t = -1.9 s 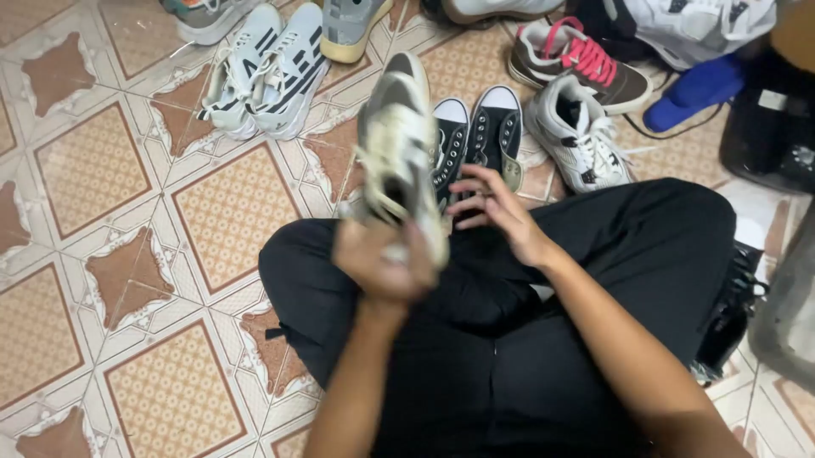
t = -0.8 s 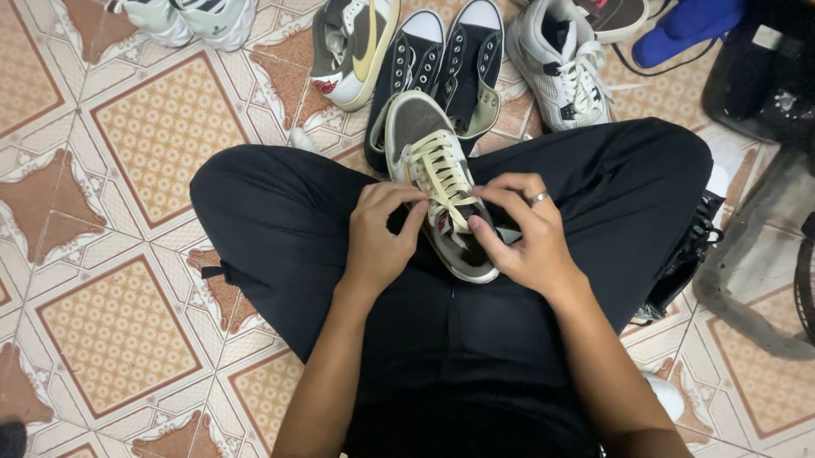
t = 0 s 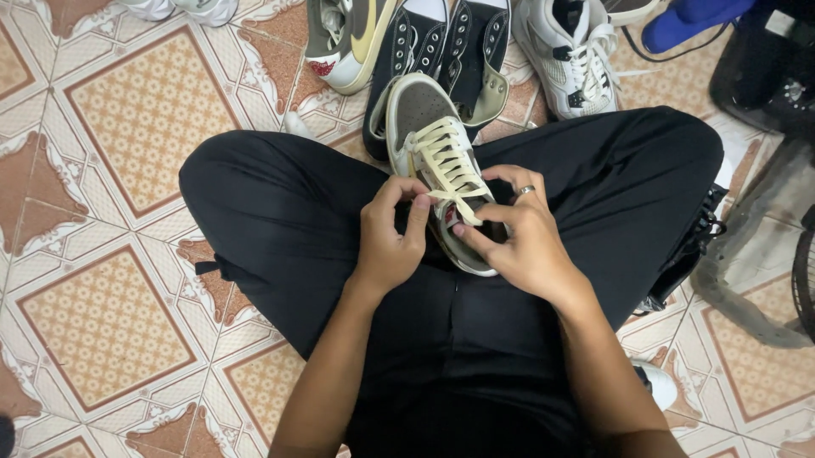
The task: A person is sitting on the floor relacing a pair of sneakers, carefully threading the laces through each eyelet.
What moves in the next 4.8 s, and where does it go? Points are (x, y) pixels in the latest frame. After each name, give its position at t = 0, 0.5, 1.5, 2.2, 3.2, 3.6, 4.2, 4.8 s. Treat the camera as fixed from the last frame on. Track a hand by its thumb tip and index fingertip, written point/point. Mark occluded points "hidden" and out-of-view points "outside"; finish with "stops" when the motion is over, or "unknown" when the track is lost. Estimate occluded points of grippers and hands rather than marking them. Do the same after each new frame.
left hand: (423, 191)/(428, 199) (423, 194)/(427, 200) (424, 191)/(430, 195) (222, 119)/(243, 122) (456, 206)/(449, 197) (436, 194)/(442, 187) (303, 198)/(296, 201) (174, 216)/(174, 223)
right hand: (461, 230)/(471, 228) (497, 231)/(506, 236) (511, 255)/(513, 249) (649, 239)/(646, 241) (468, 202)/(463, 186) (498, 172)/(497, 169) (704, 109)/(683, 126) (755, 211)/(748, 232)

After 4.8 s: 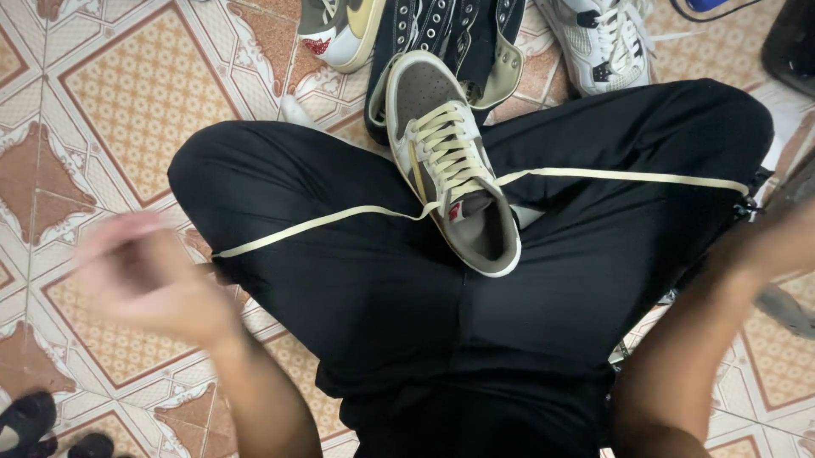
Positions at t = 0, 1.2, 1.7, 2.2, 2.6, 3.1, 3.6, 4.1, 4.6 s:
brown and white low-top sneaker: (450, 162) (453, 145) (465, 147) (474, 148) (472, 146) (466, 152) (439, 164) (484, 113) (510, 133)
cream flat shoelace: (453, 162) (453, 162) (464, 142) (474, 144) (473, 136) (466, 140) (444, 153) (489, 119) (510, 120)
left hand: (150, 216)/(148, 224) (474, 174)/(482, 174) (490, 183)/(491, 182) (486, 196)/(476, 174) (493, 172)/(499, 144) (437, 152)/(403, 128) (427, 166)/(372, 124) (260, 172)/(241, 122) (244, 165)/(302, 206)
right hand: (804, 187)/(793, 212) (495, 185)/(505, 178) (501, 187)/(511, 178) (508, 181)/(516, 177) (507, 181)/(513, 178) (509, 182)/(516, 177) (497, 188)/(499, 184) (556, 147)/(557, 142) (567, 149)/(565, 150)

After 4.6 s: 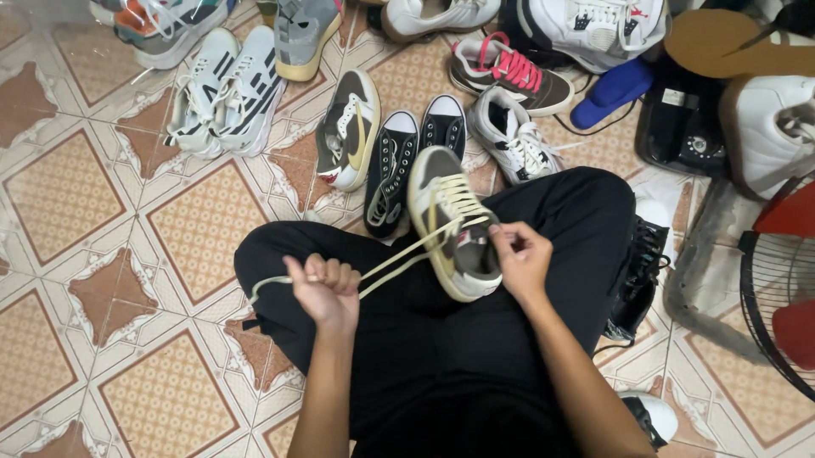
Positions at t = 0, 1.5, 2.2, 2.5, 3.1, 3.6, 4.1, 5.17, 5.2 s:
brown and white low-top sneaker: (453, 221) (458, 208) (473, 216) stops
cream flat shoelace: (451, 214) (462, 207) (483, 211) (485, 214) (480, 212) (486, 219) (479, 215) stops
left hand: (283, 257)/(319, 281) (455, 258)/(446, 224) (469, 254)/(470, 223) (462, 250)/(466, 216) (464, 258)/(469, 228) (458, 258)/(462, 224) (453, 257)/(456, 228) stops
right hand: (494, 228)/(493, 228) (473, 227)/(468, 226) (490, 236)/(491, 241) (520, 229)/(526, 235) (481, 244)/(481, 243) (524, 235)/(526, 248) (480, 250)/(480, 251) (471, 241)/(477, 239) (471, 241)/(479, 240)

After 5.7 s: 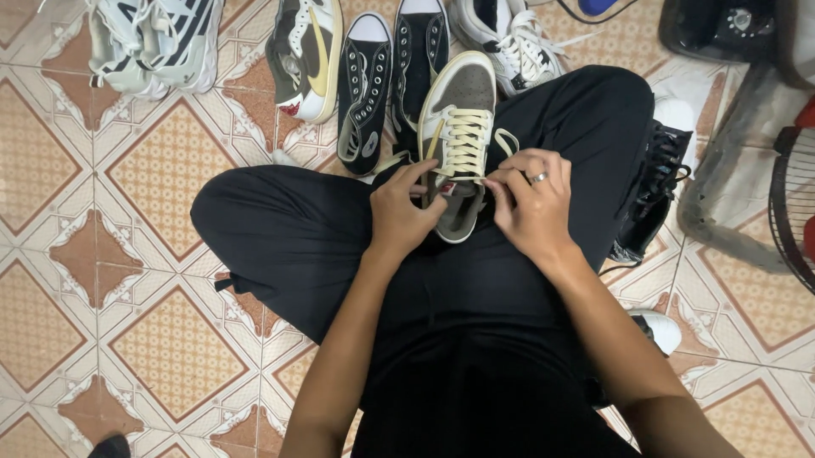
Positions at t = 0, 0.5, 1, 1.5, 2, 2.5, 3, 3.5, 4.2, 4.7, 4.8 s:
left hand: (436, 197)/(436, 161) (439, 200)/(436, 162) (456, 213)/(462, 207) (360, 233)/(382, 210) (467, 214)/(469, 193) (463, 215)/(468, 193) (467, 212)/(471, 193) (469, 215)/(476, 198) (464, 210)/(465, 194) (433, 202)/(437, 194) (439, 199)/(428, 187)
right hand: (487, 174)/(492, 180) (602, 185)/(610, 188) (446, 371)/(433, 371) (496, 180)/(489, 173) (478, 180)/(473, 175) (475, 177)/(473, 179) (486, 171)/(482, 179) (530, 160)/(541, 140) (793, 105)/(808, 126) (473, 188)/(476, 182) (457, 183)/(458, 177)

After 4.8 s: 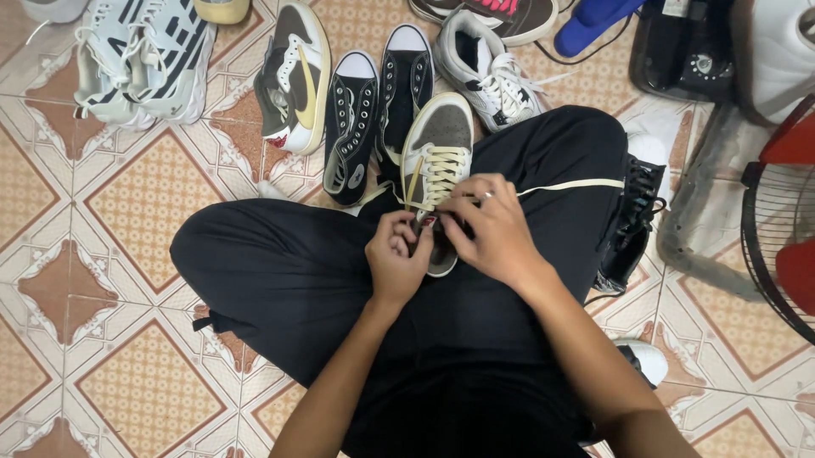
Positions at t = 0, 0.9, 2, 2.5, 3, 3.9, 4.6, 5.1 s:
brown and white low-top sneaker: (438, 179) (432, 182) (450, 180) (460, 180) (472, 188) (472, 189) (478, 194) (470, 191)
cream flat shoelace: (443, 178) (438, 175) (455, 176) (460, 175) (466, 182) (462, 185) (472, 194) (464, 194)
left hand: (425, 231)/(414, 220) (500, 437)/(511, 395) (429, 217)/(433, 193) (433, 214)/(440, 193) (438, 218)/(447, 200) (437, 220)/(443, 199) (443, 226)/(454, 211) (438, 227)/(448, 207)
right hand: (443, 217)/(443, 212) (436, 194)/(436, 194) (488, 166)/(481, 162) (492, 170)/(510, 161) (552, 144)/(555, 157) (614, 109)/(619, 154) (719, 34)/(693, 76) unknown

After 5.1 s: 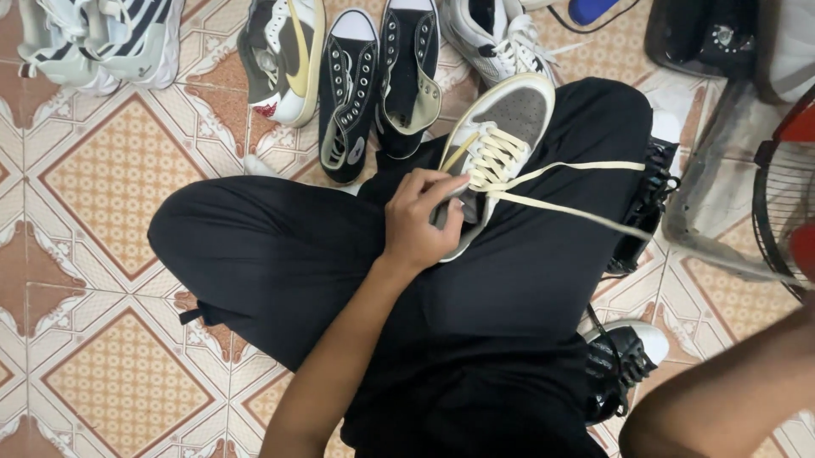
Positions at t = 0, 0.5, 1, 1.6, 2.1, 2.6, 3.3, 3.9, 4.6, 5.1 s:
cream flat shoelace: (497, 163) (497, 163) (490, 156) (484, 155) (495, 158) (495, 154) (486, 159) (484, 172) (492, 178) (506, 183)
left hand: (456, 199)/(469, 177) (467, 196)/(466, 180) (482, 209)/(469, 195) (456, 184)/(454, 196) (451, 186)/(454, 205) (457, 192)/(457, 209) (467, 200)/(458, 203) (469, 211)/(459, 214) (460, 209)/(467, 205) (466, 211)/(472, 207)

